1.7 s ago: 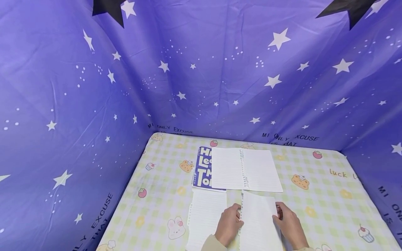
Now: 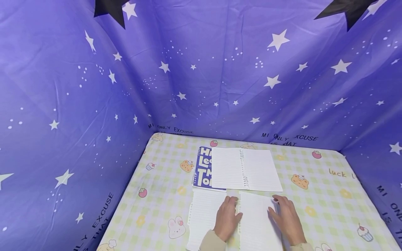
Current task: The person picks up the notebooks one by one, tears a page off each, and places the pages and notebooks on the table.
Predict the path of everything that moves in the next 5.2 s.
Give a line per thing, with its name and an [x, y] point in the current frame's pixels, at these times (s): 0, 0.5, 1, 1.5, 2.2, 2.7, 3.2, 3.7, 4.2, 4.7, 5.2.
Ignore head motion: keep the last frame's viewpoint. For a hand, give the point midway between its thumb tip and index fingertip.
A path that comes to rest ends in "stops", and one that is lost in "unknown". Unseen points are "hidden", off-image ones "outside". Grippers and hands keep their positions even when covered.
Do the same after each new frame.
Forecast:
left hand: [245, 207] [230, 185] [222, 180] [220, 181] [221, 182] [220, 181] [220, 181] [220, 179] [219, 179] [221, 177] [223, 176]
right hand: [277, 203] [264, 191] [251, 186] [243, 185] [242, 183] [241, 184] [242, 184] [241, 184] [238, 183] [235, 182] [234, 182]

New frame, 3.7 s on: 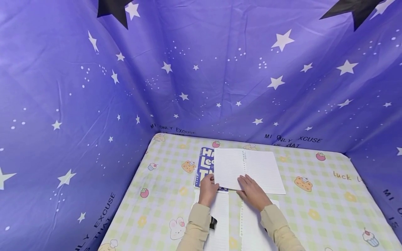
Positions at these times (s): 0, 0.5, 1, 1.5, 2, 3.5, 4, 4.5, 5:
lavender spiral notebook: [246, 170] [246, 170] [247, 170] [247, 170] [248, 169] [249, 168] [251, 167] [253, 166] [254, 165]
left hand: [222, 181] [221, 180] [223, 179] [225, 177] [227, 176] [241, 172] [245, 170] [251, 169] [257, 168]
right hand: [244, 186] [240, 184] [237, 183] [236, 183] [237, 182] [244, 178] [247, 177] [251, 176] [253, 176]

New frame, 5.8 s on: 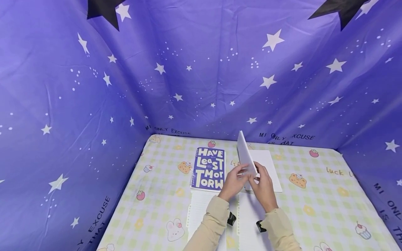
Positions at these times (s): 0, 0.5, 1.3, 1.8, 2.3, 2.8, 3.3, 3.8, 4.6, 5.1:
lavender spiral notebook: [251, 163] [253, 163] [255, 163] [257, 164] [259, 164] [261, 165] [262, 167] [262, 168] stops
left hand: [255, 170] [258, 174] [262, 177] [263, 178] [264, 181] [265, 184] [266, 187] [265, 191] [265, 194] [267, 190]
right hand: [258, 169] [263, 168] [271, 170] [276, 172] [280, 173] [285, 176] [288, 181] [287, 186] stops

